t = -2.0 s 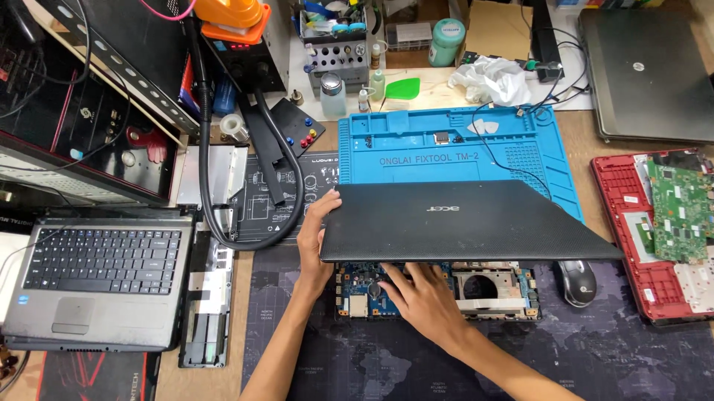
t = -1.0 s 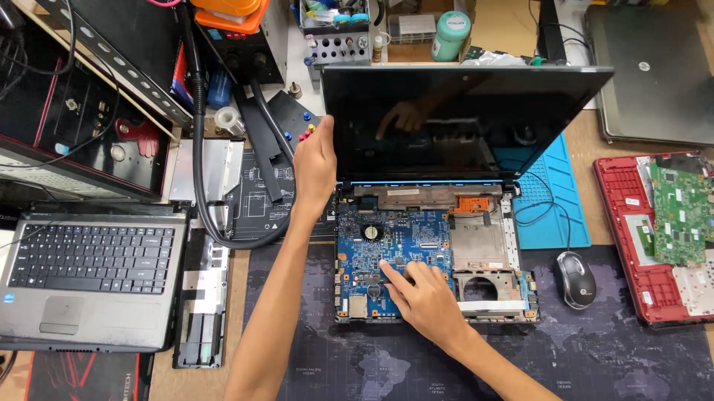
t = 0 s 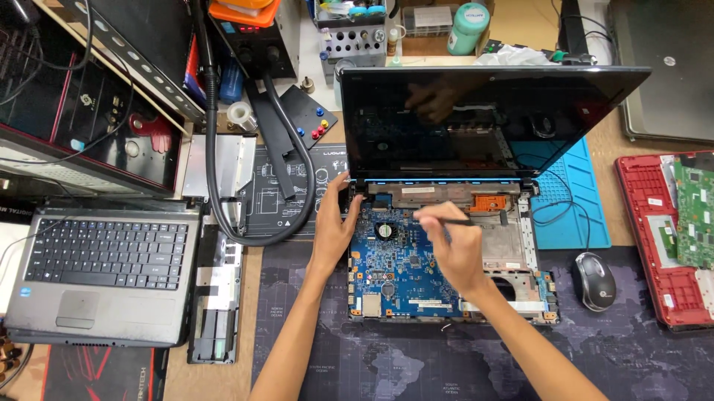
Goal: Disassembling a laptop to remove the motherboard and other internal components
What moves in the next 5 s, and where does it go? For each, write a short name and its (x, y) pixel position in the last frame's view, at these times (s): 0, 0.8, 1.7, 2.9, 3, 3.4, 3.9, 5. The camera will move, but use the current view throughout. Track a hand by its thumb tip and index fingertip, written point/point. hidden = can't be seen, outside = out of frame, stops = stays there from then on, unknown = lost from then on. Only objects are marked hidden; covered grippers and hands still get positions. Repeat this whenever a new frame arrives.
black tweezers: (448, 221) (423, 239) (414, 239) stops
left hand: (360, 196)/(349, 173) (359, 197)/(361, 192) (369, 203)/(366, 207) stops
right hand: (425, 217)/(417, 221) (405, 227)/(402, 227) stops

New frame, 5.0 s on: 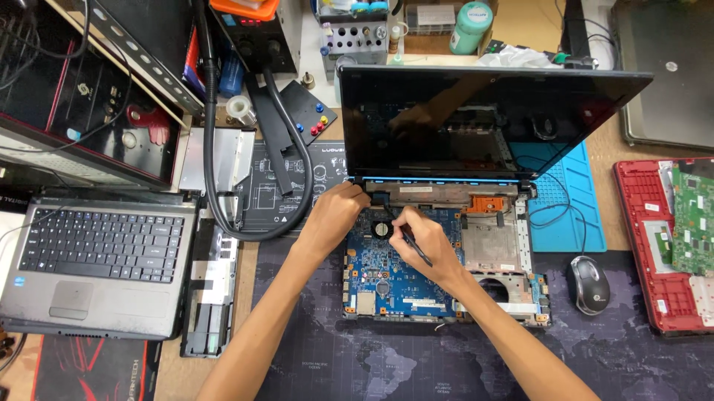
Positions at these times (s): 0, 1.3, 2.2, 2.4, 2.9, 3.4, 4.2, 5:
left hand: (362, 197)/(360, 209) (370, 202)/(370, 196) (368, 195)/(372, 192) (368, 196)/(370, 195) (369, 195)/(369, 195) (367, 196)/(367, 198) (353, 187)/(357, 184) (349, 187)/(344, 171)
right hand: (399, 228)/(396, 230) (390, 223)/(387, 222) (391, 225)/(387, 222) (390, 225)/(386, 222) (390, 227)/(385, 221) (390, 226)/(384, 222) (390, 226)/(384, 223) (397, 228)/(389, 228)

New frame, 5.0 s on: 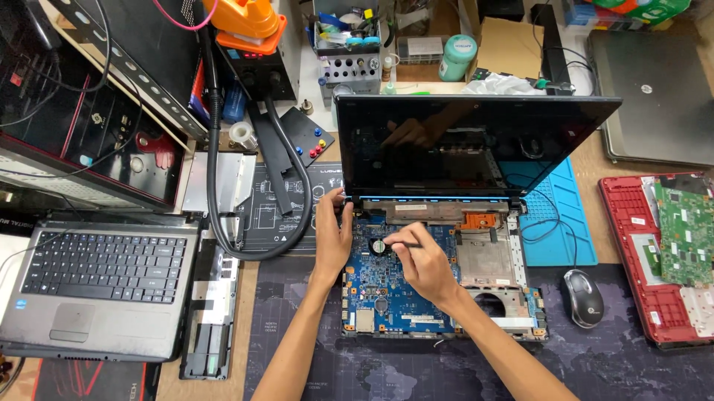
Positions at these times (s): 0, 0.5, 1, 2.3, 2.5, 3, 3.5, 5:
black Acer laptop: (443, 212) (443, 212) (443, 212) (436, 237) stops
black tweezers: (406, 245) (432, 115) (438, 200) (403, 140) (380, 109) (346, 62) (347, 63) hidden
left hand: (347, 206)/(342, 190) (342, 207)/(344, 190) (336, 205)/(340, 191) (328, 200)/(339, 192) stops
right hand: (394, 244)/(387, 245) (417, 124)/(427, 137) (423, 197)/(429, 202) (378, 132)/(372, 103) (365, 106)/(363, 89) (338, 55)/(348, 56) (341, 66)/(344, 65) (350, 185)/(339, 180)

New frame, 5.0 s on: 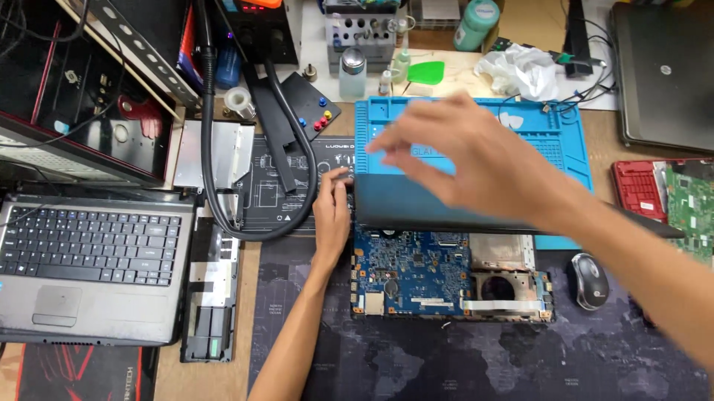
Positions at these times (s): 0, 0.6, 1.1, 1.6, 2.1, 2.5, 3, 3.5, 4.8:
black Acer laptop: (460, 223) (469, 225) (466, 209) (471, 198) (458, 195) stops
left hand: (339, 182)/(348, 171) (350, 198)/(369, 178) (360, 160)/(365, 167) (375, 144)/(376, 130) (356, 189)/(364, 185) (357, 195)/(360, 188) (366, 196)/(366, 189) (364, 195)/(366, 194) (382, 201)/(385, 198)
right hand: (388, 166)/(374, 159) (408, 298)/(414, 259) (406, 296)/(410, 259) stops

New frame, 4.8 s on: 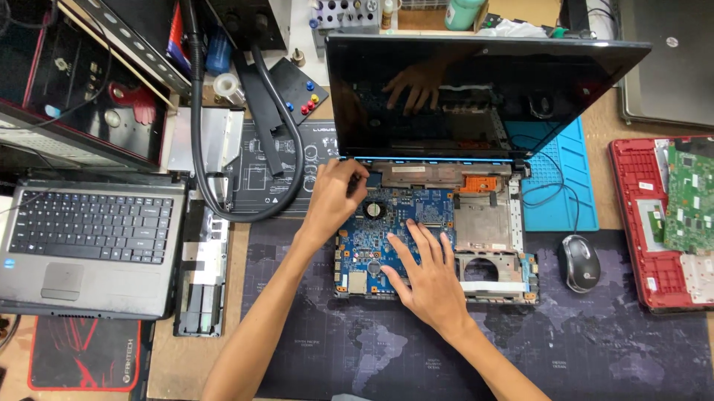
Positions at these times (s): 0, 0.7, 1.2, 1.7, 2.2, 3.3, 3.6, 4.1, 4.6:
black Acer laptop: (438, 173) (438, 173) (438, 173) (438, 173) (438, 173) (438, 173) (440, 176) (449, 209) (447, 204)
blue motherboard: (394, 241) (398, 239) (398, 238) (400, 239) (405, 244) (397, 242) (395, 248) (418, 298) (423, 284)
left hand: (364, 181)/(366, 178) (343, 214)/(352, 202) (338, 213)/(348, 200) (334, 214)/(343, 197) (325, 217)/(335, 201) (343, 226)/(350, 204) (338, 231)/(348, 209) (360, 272)/(353, 254) (362, 267)/(352, 249)
right hand: (384, 270)/(389, 236) (473, 219)/(472, 207) (458, 216)/(457, 208) (462, 212)/(458, 199) (466, 212)/(460, 200) (504, 90)/(548, 30) (476, 88)/(502, 45) (489, 226)/(500, 211) (495, 264)/(491, 238)

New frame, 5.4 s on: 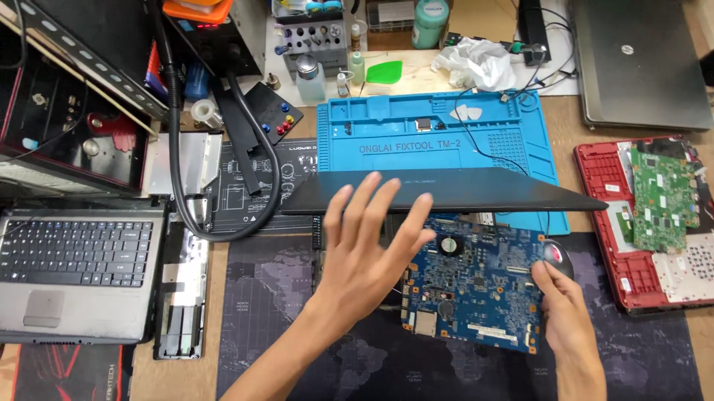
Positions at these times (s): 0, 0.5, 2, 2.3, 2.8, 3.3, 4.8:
black Acer laptop: (415, 209) (406, 209) (77, 241) (75, 235) (83, 239) (64, 258) (64, 258)
blue motherboard: (474, 282) (462, 301) (142, 371) (100, 365) (132, 339) (235, 283) (353, 239)
left hand: (436, 228)/(427, 200) (398, 189)/(420, 193) outside outside outside outside (345, 171)/(351, 174)
right hand: (538, 267)/(539, 259) (524, 280)/(530, 271) (184, 296)/(174, 297) (144, 295)/(133, 299) (170, 278)/(161, 278) (265, 238)/(289, 228) (368, 181)/(368, 170)

